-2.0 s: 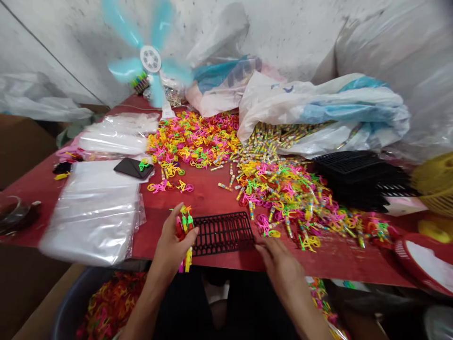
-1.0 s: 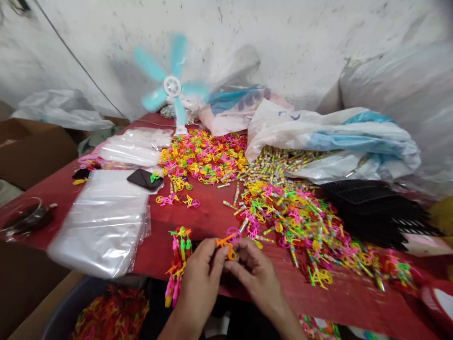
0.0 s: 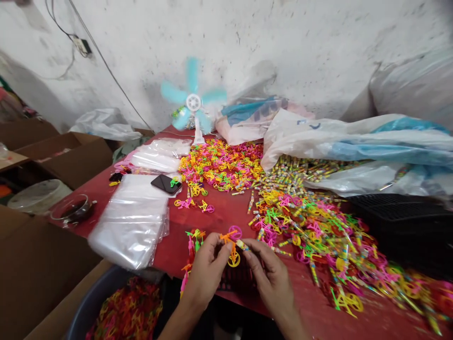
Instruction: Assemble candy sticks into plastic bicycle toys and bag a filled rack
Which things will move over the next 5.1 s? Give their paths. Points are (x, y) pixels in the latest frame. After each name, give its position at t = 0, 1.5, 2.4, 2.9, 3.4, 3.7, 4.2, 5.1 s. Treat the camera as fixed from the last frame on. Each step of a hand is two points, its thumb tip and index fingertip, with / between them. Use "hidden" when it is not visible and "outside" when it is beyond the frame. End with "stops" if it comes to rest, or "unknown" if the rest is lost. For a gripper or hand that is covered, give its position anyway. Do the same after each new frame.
black plastic slotted rack: (234, 274) (234, 274) (222, 268) (233, 266) (236, 265) (235, 265) (235, 263) (222, 266)
orange toy bicycle with pink and yellow wheels: (231, 245) (237, 264) (202, 283) (202, 283) (202, 283) hidden hidden hidden
green toy bicycle with pink wheel: hidden hidden hidden (282, 249) (224, 283) (212, 295) (207, 289) (207, 289)
left hand: (232, 242)/(231, 249) (209, 237)/(213, 231) (212, 234)/(214, 236) (216, 234)/(214, 239) (213, 240)/(218, 233) (224, 266)/(229, 253) (219, 264)/(226, 258) (219, 238)/(227, 239)
right hand: (247, 252)/(239, 244) (231, 262)/(227, 258) (240, 247)/(231, 241) (271, 256)/(276, 252) (217, 289)/(214, 286) (220, 291)/(208, 283) (260, 232)/(265, 239) (226, 252)/(228, 252)

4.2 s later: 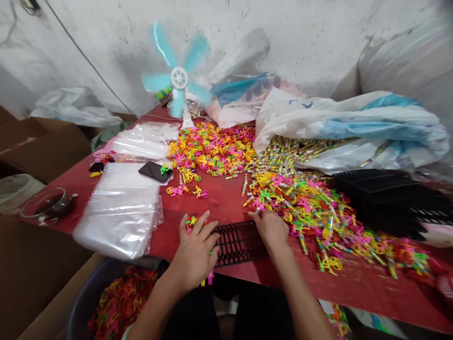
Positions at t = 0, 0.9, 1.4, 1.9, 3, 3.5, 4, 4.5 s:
black plastic slotted rack: (232, 244) (221, 248) (231, 242) (228, 248) (227, 245) (226, 246) (224, 250) (224, 250)
pink toy bicycle with candy stick: hidden (235, 226) (217, 231) (211, 237) (210, 236) (210, 236) hidden hidden
green toy bicycle with yellow wheels: hidden hidden hidden hidden (254, 197) (249, 198) (241, 205) (243, 236)
left hand: (217, 246)/(223, 240) (216, 222)/(223, 222) (209, 218)/(211, 212) (216, 221)/(216, 224) (214, 219)/(213, 223) (215, 219)/(214, 223) (223, 215)/(223, 208) (223, 229)/(229, 213)
right hand: (254, 213)/(259, 219) (223, 234)/(225, 234) (215, 233)/(208, 232) (225, 224)/(216, 220) (262, 204)/(262, 201) (252, 205)/(254, 206) (243, 219)/(245, 219) (230, 249)/(231, 249)

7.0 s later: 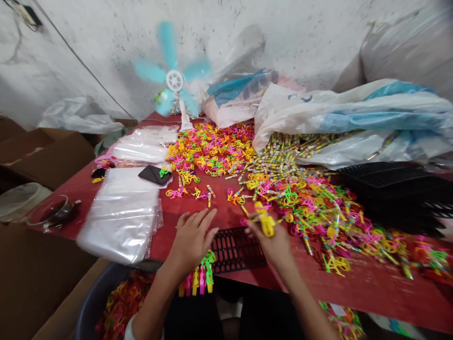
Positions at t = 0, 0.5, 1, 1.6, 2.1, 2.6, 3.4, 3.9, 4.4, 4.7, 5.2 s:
yellow toy bicycle with candy stick: (265, 219) (217, 232) (229, 226) (214, 235) (216, 230) (212, 240) hidden hidden hidden hidden hidden
yellow toy bicycle with candy stick: hidden hidden hidden hidden hidden hidden (215, 204) (215, 204) (215, 204) (215, 205) (241, 223)
left hand: (215, 228)/(215, 213) (217, 230)/(216, 212) (218, 234)/(214, 216) (214, 227)/(217, 214) (208, 223)/(215, 213) (211, 223)/(216, 219) (210, 223)/(215, 218) (208, 224)/(215, 220) (208, 229)/(216, 222) (209, 226)/(216, 221) (210, 223)/(214, 211)
right hand: (246, 222)/(248, 221) (217, 235)/(211, 235) (217, 232)/(217, 232) (218, 236)/(209, 237) (219, 237)/(208, 234) (218, 237)/(208, 231) (225, 223)/(219, 221) (214, 234)/(210, 237) (213, 236)/(209, 238) (223, 213)/(224, 214) (229, 228)/(233, 227)

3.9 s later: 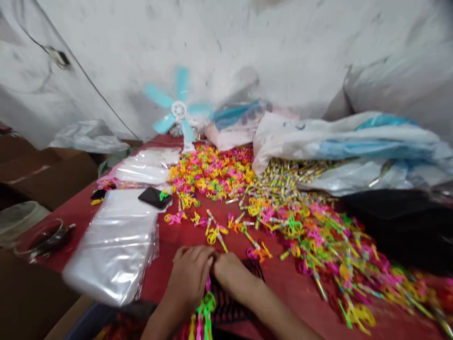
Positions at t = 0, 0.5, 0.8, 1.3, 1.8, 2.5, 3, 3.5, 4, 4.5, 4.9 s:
black plastic slotted rack: (226, 295) (224, 294) (221, 292) (222, 294) (228, 290) (224, 290) (228, 291) (227, 288) (222, 286) (218, 295) (218, 300)
yellow toy bicycle with candy stick: (216, 233) (216, 233) (217, 232) (245, 257) (221, 272) (215, 285) hidden hidden hidden hidden hidden
orange toy bicycle with pink wheel: (259, 252) (259, 252) (259, 252) (259, 252) (259, 252) (259, 252) (261, 252) (269, 257) (259, 280) (240, 319) (241, 331)
left hand: (210, 256)/(217, 250) (209, 261)/(218, 253) (211, 258)/(218, 251) (212, 254)/(216, 239) (219, 256)/(223, 245) (220, 256)/(221, 261) (225, 276)/(224, 256) (217, 266)/(222, 259) (219, 264)/(222, 256) (208, 287)/(219, 272) (225, 294)/(234, 293)
right hand: (216, 265)/(211, 268) (215, 267)/(210, 269) (226, 240)/(227, 241) (232, 260)/(236, 258) (220, 273)/(212, 265) (230, 258)/(223, 259) (267, 267)/(254, 259) (270, 264)/(273, 270) (258, 284)/(273, 263) (223, 313)/(225, 305) (221, 325)/(226, 319)

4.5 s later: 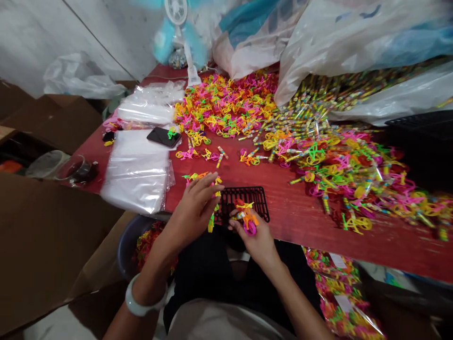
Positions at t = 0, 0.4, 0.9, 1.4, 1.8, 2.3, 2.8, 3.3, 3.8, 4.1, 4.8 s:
orange toy bicycle with pink wheel: (247, 216) (249, 219) (224, 216) (216, 222) (218, 223) (218, 223) (218, 223) (218, 223) hidden hidden hidden
orange toy bicycle with yellow-green wheel: (249, 158) (249, 158) (249, 158) (249, 158) (244, 156) (230, 162) (247, 182) (248, 184) (228, 187) (221, 190) hidden
left hand: (217, 200)/(228, 190) (233, 204)/(241, 205) (211, 199)/(220, 187) (224, 210)/(220, 208) (222, 203)/(221, 204) (222, 207)/(224, 196) (236, 175)/(243, 169) (229, 174)/(236, 170) (220, 175)/(225, 171) (230, 184)/(229, 176) (229, 183)/(227, 175)
right hand: (230, 220)/(231, 216) (229, 224)/(232, 222) (222, 217)/(218, 220) (222, 220)/(213, 217) (254, 167)/(243, 155) (242, 168)/(241, 168) (242, 194)/(237, 194) (234, 196)/(234, 195) (227, 191)/(219, 189) (228, 189)/(218, 187) (272, 167)/(264, 161)

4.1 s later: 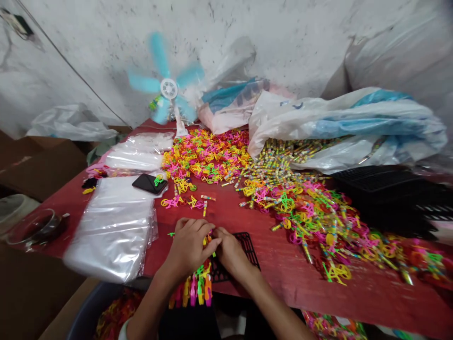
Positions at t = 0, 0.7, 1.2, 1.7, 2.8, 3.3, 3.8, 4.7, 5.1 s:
pink toy bicycle with candy stick: hidden (255, 204) (255, 204) (248, 212) (241, 272) (224, 281) (217, 283) stops
orange toy bicycle with yellow wheels: hidden hidden hidden hidden hidden hidden hidden (246, 223) (265, 220)
left hand: (218, 239)/(217, 229) (217, 239)/(215, 228) (216, 237)/(214, 228) (216, 237)/(214, 228) (224, 254)/(232, 253) (210, 254)/(217, 243) (226, 278)/(220, 255) (220, 239)/(217, 224) (216, 235)/(217, 231)
right hand: (217, 241)/(206, 238) (257, 216)/(249, 209) (267, 216)/(264, 201) (258, 212)/(253, 212) (225, 277)/(226, 276) (220, 277)/(211, 275) (220, 273)/(209, 274) (238, 228)/(241, 226) (253, 220)/(252, 216)

